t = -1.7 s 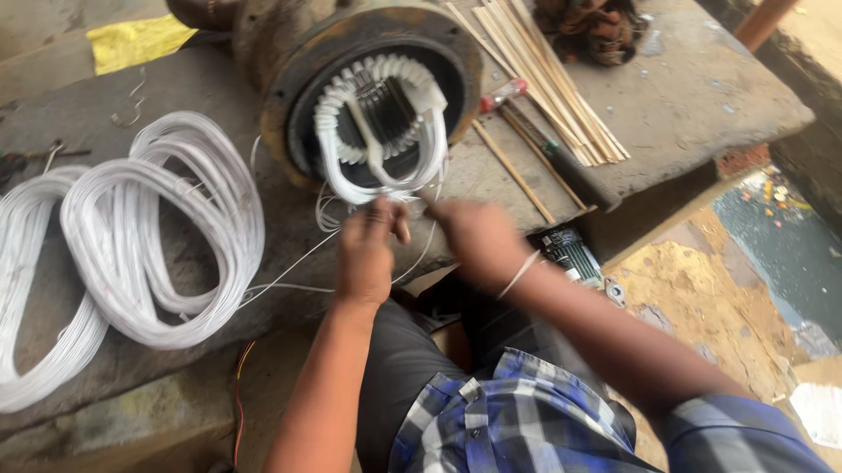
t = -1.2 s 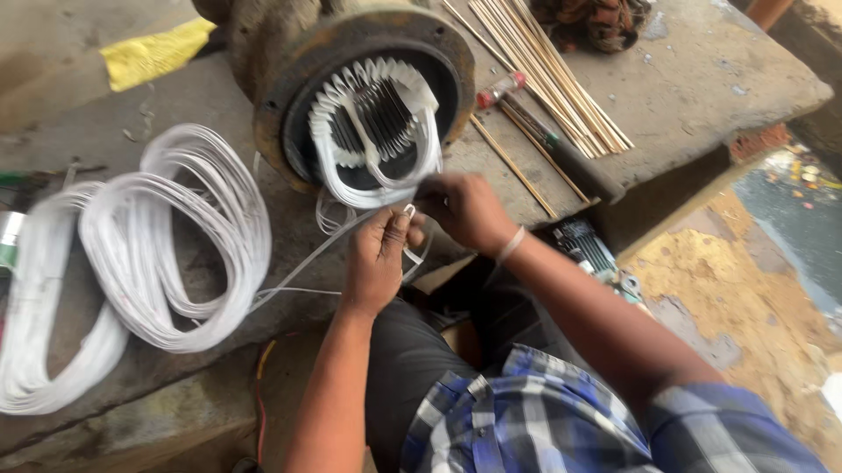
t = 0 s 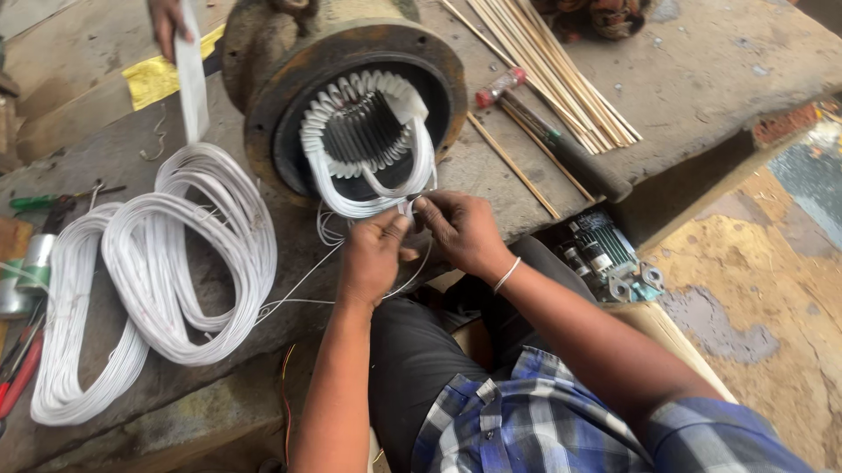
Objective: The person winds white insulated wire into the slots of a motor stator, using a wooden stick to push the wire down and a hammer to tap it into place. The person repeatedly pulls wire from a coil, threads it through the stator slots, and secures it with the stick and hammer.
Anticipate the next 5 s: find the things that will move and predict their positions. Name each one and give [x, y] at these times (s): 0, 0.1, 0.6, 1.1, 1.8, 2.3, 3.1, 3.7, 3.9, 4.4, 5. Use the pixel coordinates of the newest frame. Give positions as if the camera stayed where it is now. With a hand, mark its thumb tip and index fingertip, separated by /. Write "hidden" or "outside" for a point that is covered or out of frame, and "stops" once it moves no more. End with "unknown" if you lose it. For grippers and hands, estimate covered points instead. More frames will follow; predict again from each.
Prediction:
long thin wooden stick: [513, 166] [513, 166] [546, 119] [481, 311] [468, 244] [445, 246] [399, 236] [397, 231] [397, 231] [397, 231] [408, 230]
short flat wooden pusher stick: [550, 158] [550, 158] [550, 158] [550, 158] [550, 158] [550, 158] [550, 158] [550, 158] [550, 158] [544, 181] [413, 215]
left hand: [410, 212]/[419, 206] [404, 215]/[410, 215] [390, 228]/[382, 220] [397, 243]/[400, 221] [379, 223]/[377, 182] [376, 231]/[371, 186] [387, 325]/[397, 314] [368, 318]/[378, 299] [389, 318]/[395, 302] [386, 302]/[392, 285] [385, 228]/[376, 174]
right hand: [420, 209]/[420, 211] [451, 198]/[450, 197] [551, 146]/[556, 149] [469, 311]/[451, 258] [411, 215]/[389, 178] [401, 217]/[396, 192] [379, 222]/[380, 175] [499, 154]/[493, 150] [541, 145]/[552, 159] [516, 170]/[519, 157] [402, 193]/[383, 165]

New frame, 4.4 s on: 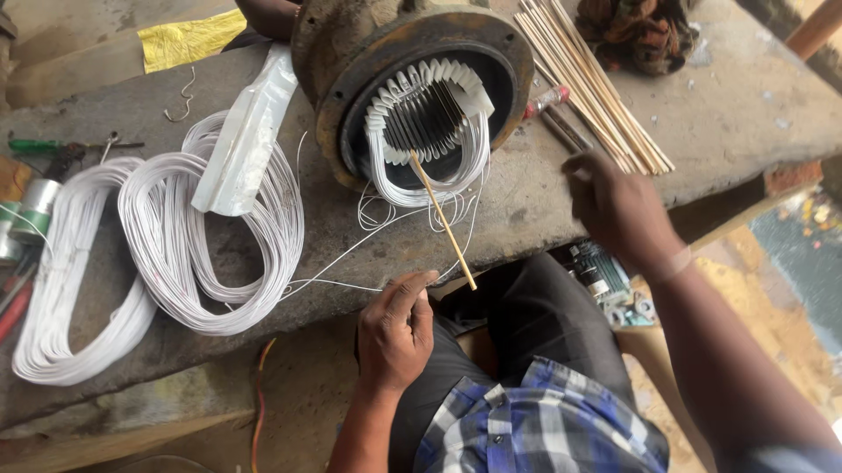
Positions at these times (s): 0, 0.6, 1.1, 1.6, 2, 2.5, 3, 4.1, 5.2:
short flat wooden pusher stick: [599, 191] [460, 212] [463, 217] [459, 218] [450, 221] [433, 228] hidden hidden [498, 287]
left hand: [422, 292]/[432, 275] [416, 221]/[417, 167] [410, 229]/[417, 163] [411, 230]/[411, 167] [407, 235]/[413, 180] [433, 321]/[444, 284] [449, 329]/[466, 293] [448, 327]/[471, 294] [505, 266]/[504, 254]
right hand: [564, 178]/[565, 167] [448, 187]/[430, 158] [446, 180]/[428, 163] [444, 183]/[429, 163] [441, 194]/[421, 157] [441, 188]/[430, 162] [432, 185]/[426, 145] [457, 154]/[445, 132] [545, 299]/[538, 304]

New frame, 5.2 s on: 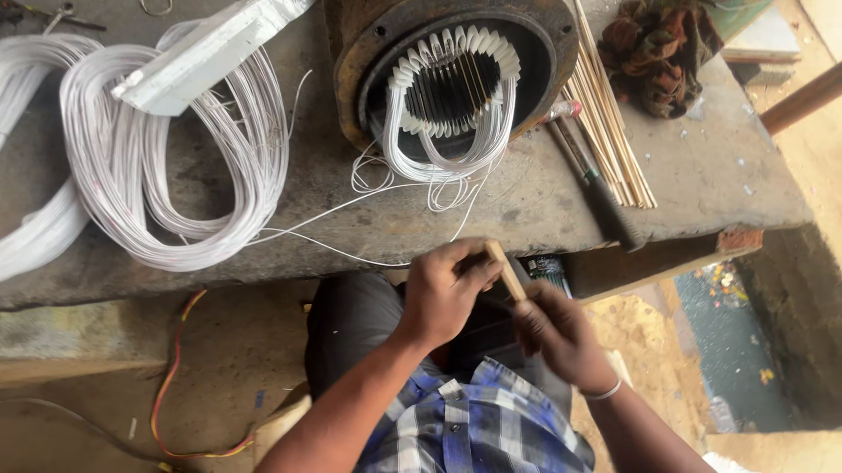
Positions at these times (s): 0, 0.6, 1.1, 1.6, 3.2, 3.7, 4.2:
short flat wooden pusher stick: [510, 279] [537, 239] [563, 172] [552, 156] hidden hidden [555, 208]
long thin wooden stick: hidden [564, 171] [598, 251] [530, 122] hidden hidden hidden
left hand: [497, 262]/[496, 251] [505, 208]/[503, 205] [550, 126]/[506, 128] [543, 127]/[525, 136] unknown
right hand: [521, 304]/[511, 307] [570, 182]/[580, 155] [594, 242]/[582, 222] [547, 170]/[538, 117] unknown

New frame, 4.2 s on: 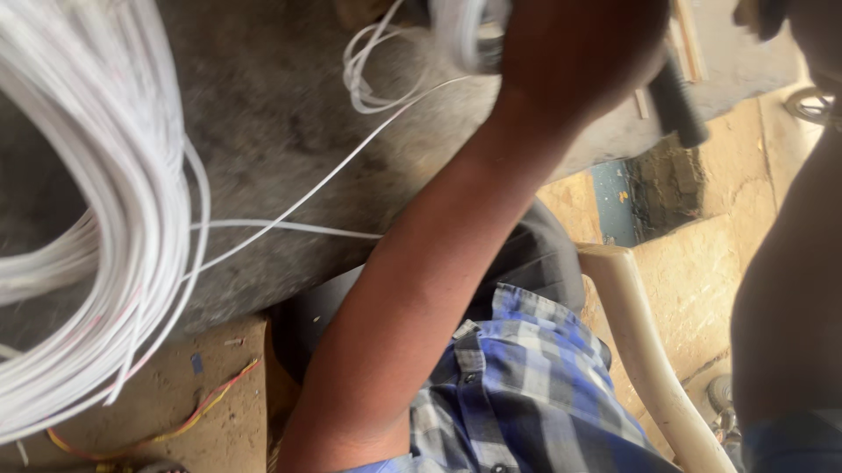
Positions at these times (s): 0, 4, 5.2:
short flat wooden pusher stick: [639, 92] outside outside
left hand: [632, 8]/[633, 13] outside outside
right hand: [686, 62]/[723, 60] [605, 183]/[594, 181] [526, 206]/[518, 189]

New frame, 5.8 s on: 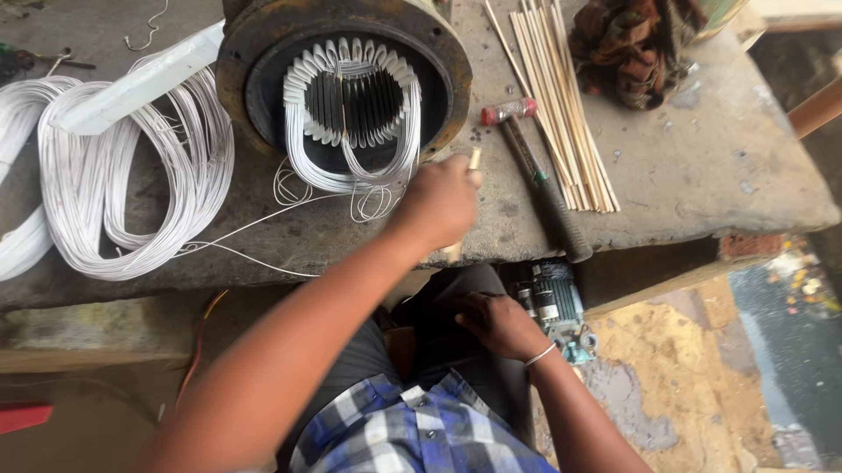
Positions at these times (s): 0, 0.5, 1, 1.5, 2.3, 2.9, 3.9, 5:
short flat wooden pusher stick: [463, 204] [423, 170] stops
white wire stator winding coil: [353, 175] [353, 175] [364, 168] [367, 167] [360, 134] [378, 135] [372, 133] [348, 150]
left hand: [471, 177]/[466, 176] [458, 191]/[454, 173] [412, 189]/[405, 190] [415, 197]/[406, 194] [406, 181]/[393, 157] [423, 176]/[396, 167] [420, 103]/[403, 74] [384, 163]/[362, 126]
right hand: [461, 319]/[458, 302] [466, 311]/[458, 289] [406, 175]/[398, 169] [424, 178]/[412, 173] [421, 177]/[403, 149] [442, 158]/[432, 138] [438, 126]/[466, 93] [385, 154]/[363, 113]

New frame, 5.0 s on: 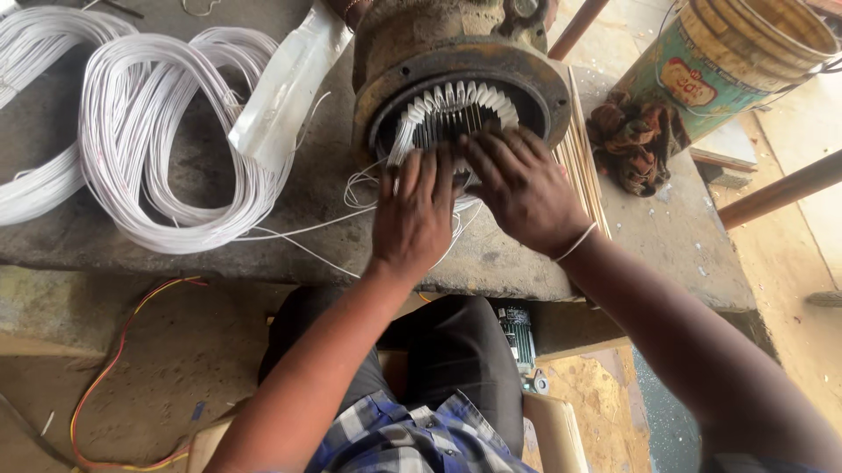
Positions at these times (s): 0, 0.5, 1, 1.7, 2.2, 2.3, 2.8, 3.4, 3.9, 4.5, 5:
white wire stator winding coil: [447, 177] [450, 191] [446, 191] [441, 193] [449, 193] [448, 194] stops
left hand: [458, 194]/[444, 158] [462, 206]/[454, 203] [486, 133]/[484, 127] [476, 151]/[473, 136] [438, 216]/[432, 208] [438, 216]/[429, 211] [483, 205]/[469, 209] [498, 149]/[490, 147] [515, 146]/[509, 148] [454, 207]/[451, 206] [465, 211]/[454, 207]
right hand: [476, 189]/[471, 150] [488, 199]/[487, 189] [506, 164]/[548, 128] [517, 180]/[550, 153] [461, 216]/[452, 194] [459, 213]/[452, 196] [507, 171]/[560, 145] [507, 172]/[524, 154] [504, 173]/[519, 168] [471, 207]/[468, 191] [483, 196]/[480, 183]

